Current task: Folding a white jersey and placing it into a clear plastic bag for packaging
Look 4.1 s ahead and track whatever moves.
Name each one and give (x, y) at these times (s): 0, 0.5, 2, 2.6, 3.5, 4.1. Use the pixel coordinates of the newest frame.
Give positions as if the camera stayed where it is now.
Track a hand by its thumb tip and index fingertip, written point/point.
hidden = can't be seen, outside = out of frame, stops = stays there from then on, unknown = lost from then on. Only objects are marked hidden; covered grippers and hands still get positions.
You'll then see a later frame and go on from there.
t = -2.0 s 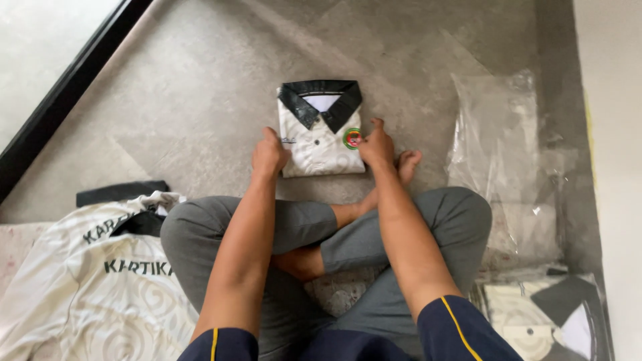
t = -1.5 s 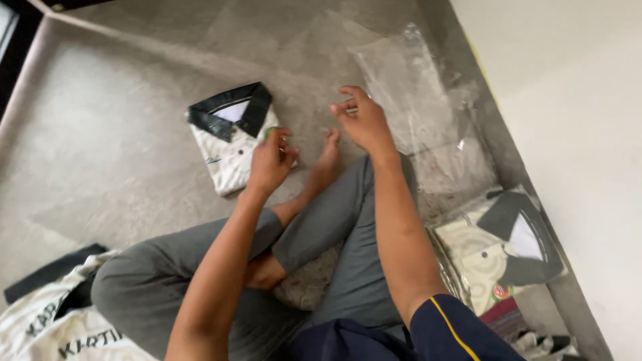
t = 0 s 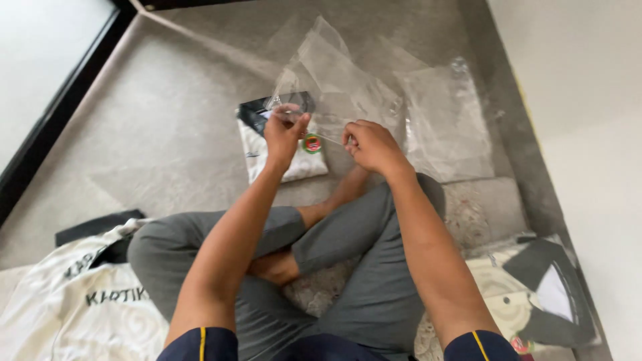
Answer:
folded white jersey with black collar: (284, 140) (284, 140) (284, 140) (284, 140) (284, 140) (268, 143)
clear plastic bag: (331, 88) (261, 135) (242, 132) (225, 138) (190, 160) (172, 163)
left hand: (307, 117)/(296, 111) (215, 152)/(202, 146) (202, 162)/(198, 165) (215, 169)/(171, 161) (244, 175)/(223, 158) (241, 174)/(224, 167)
right hand: (347, 150)/(349, 146) (289, 170)/(288, 165) (293, 165)/(308, 143) (276, 184)/(272, 163) (276, 184)/(271, 158) (292, 165)/(304, 143)

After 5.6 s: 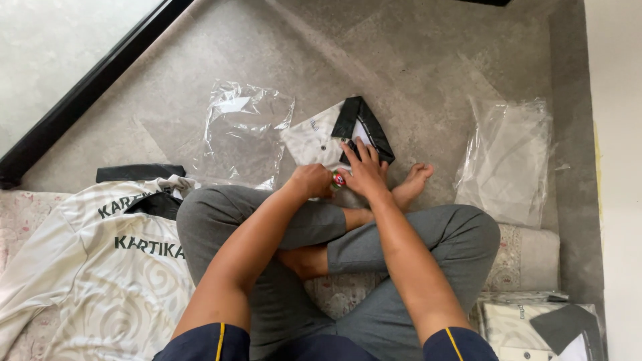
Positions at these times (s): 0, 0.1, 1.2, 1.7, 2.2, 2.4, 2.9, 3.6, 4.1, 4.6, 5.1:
left hand: (330, 194)/(322, 186) (319, 174)/(314, 169) (313, 156)/(296, 147) (311, 158)/(299, 158) (326, 160)/(308, 158) (329, 157)/(313, 156) (329, 156)/(308, 147) (317, 166)/(301, 153) (320, 170)/(303, 152) (337, 161)/(321, 151) (338, 158)/(334, 154)
right hand: (340, 169)/(343, 145) (338, 169)/(349, 144) (352, 156)/(373, 136) (361, 157)/(379, 152) (357, 164)/(376, 155) (356, 162)/(373, 154) (342, 165)/(358, 151) (353, 169)/(370, 154) (347, 170)/(368, 150) (342, 168)/(351, 145) (337, 170)/(339, 149)

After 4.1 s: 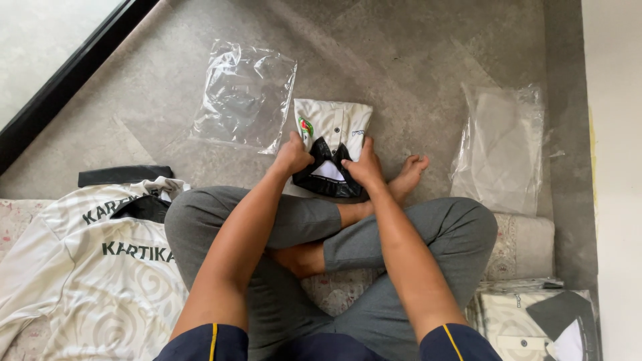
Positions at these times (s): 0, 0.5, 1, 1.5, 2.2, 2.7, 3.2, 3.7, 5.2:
folded white jersey with black collar: (331, 145) (330, 145) (331, 145) (339, 147) (337, 151) (336, 152) (330, 152) (309, 156) (336, 141)
clear plastic bag: (246, 97) (246, 97) (246, 97) (246, 97) (242, 86) (244, 83) (246, 82) (261, 81) (331, 93)
left hand: (313, 162)/(296, 144) (331, 153)/(314, 143) (332, 149)/(328, 146) (334, 134)/(336, 148) (248, 130)/(245, 105) (221, 126)/(226, 113) (235, 119)/(239, 121) (279, 112)/(278, 110) (330, 141)/(335, 133)
right hand: (342, 162)/(363, 140) (336, 160)/(346, 136) (331, 163)/(333, 141) (332, 158)/(341, 146) (337, 160)/(341, 145) (336, 162)/(339, 148) (332, 163)/(334, 147) (322, 173)/(315, 159) (335, 150)/(342, 138)

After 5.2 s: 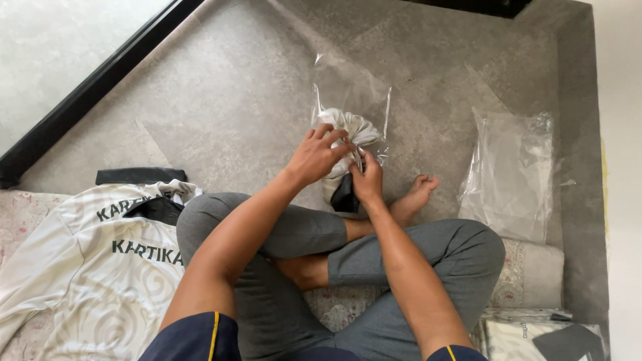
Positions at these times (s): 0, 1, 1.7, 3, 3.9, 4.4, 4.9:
clear plastic bag: (351, 108) (366, 130) (351, 155) stops
left hand: (344, 153)/(349, 146) (352, 157)/(339, 142) (331, 133)/(327, 145) (334, 145)/(321, 149) (334, 147)/(314, 148) (335, 151)/(311, 150) (330, 155)/(309, 149)
right hand: (348, 163)/(355, 152) (361, 154)/(367, 146) (351, 159)/(357, 148) (350, 164)/(367, 147) (333, 188)/(349, 164) (325, 196)/(338, 176) (322, 196)/(331, 163)

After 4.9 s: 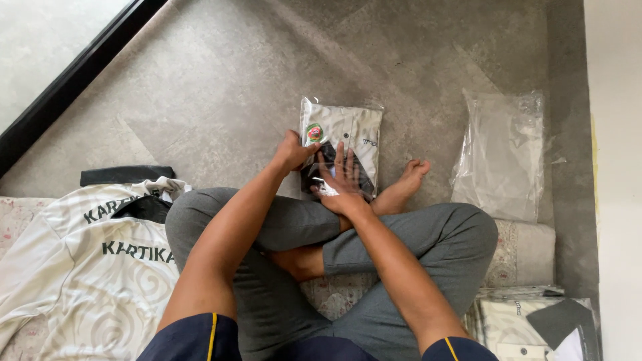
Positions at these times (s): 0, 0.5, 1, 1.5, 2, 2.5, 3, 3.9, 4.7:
folded white jersey with black collar: (340, 149) (340, 151) (337, 151) (337, 151) (335, 153) (334, 153) (342, 143) (365, 131) (364, 126)
clear plastic bag: (340, 148) (340, 150) (337, 150) (337, 150) (335, 152) (334, 152) (342, 142) (365, 131) (364, 126)
left hand: (318, 145)/(297, 140) (323, 139)/(301, 139) (316, 154)/(302, 146) (312, 147)/(302, 144) (310, 138)/(298, 136) (311, 142)/(289, 133) (324, 190)/(298, 147) (317, 152)/(296, 130) (321, 155)/(318, 151)
right hand: (312, 188)/(319, 153) (313, 191)/(313, 165) (307, 189)/(312, 155) (317, 176)/(334, 149) (318, 170)/(338, 145) (324, 168)/(337, 143) (316, 174)/(334, 142) (337, 151)/(360, 133) (335, 164)/(347, 136)

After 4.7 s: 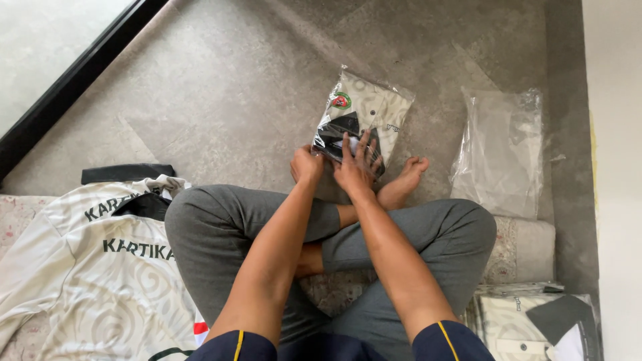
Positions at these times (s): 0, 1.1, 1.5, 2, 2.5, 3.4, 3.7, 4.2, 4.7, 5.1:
folded white jersey with black collar: (362, 124) (359, 125) (361, 123) (353, 124) (351, 123) (349, 121) (347, 120) (347, 132) (340, 139) (338, 142)
clear plastic bag: (362, 124) (359, 125) (361, 123) (353, 124) (351, 124) (349, 123) (347, 123) (347, 134) (340, 141) (338, 145)
left hand: (320, 154)/(316, 149) (321, 152)/(319, 147) (335, 157)/(325, 151) (323, 164)/(320, 161) (330, 168)/(328, 167) (311, 160)/(300, 159) (281, 156)/(278, 149) (312, 167)/(297, 146) (327, 150)/(315, 143) (313, 139)/(295, 135)
right hand: (334, 162)/(346, 134) (336, 165)/(339, 138) (346, 161)/(343, 136) (344, 161)/(336, 139) (348, 160)/(337, 137) (328, 176)/(333, 140) (326, 180)/(335, 144) (370, 168)/(365, 165) (354, 154)/(372, 137) (370, 150)/(389, 139)

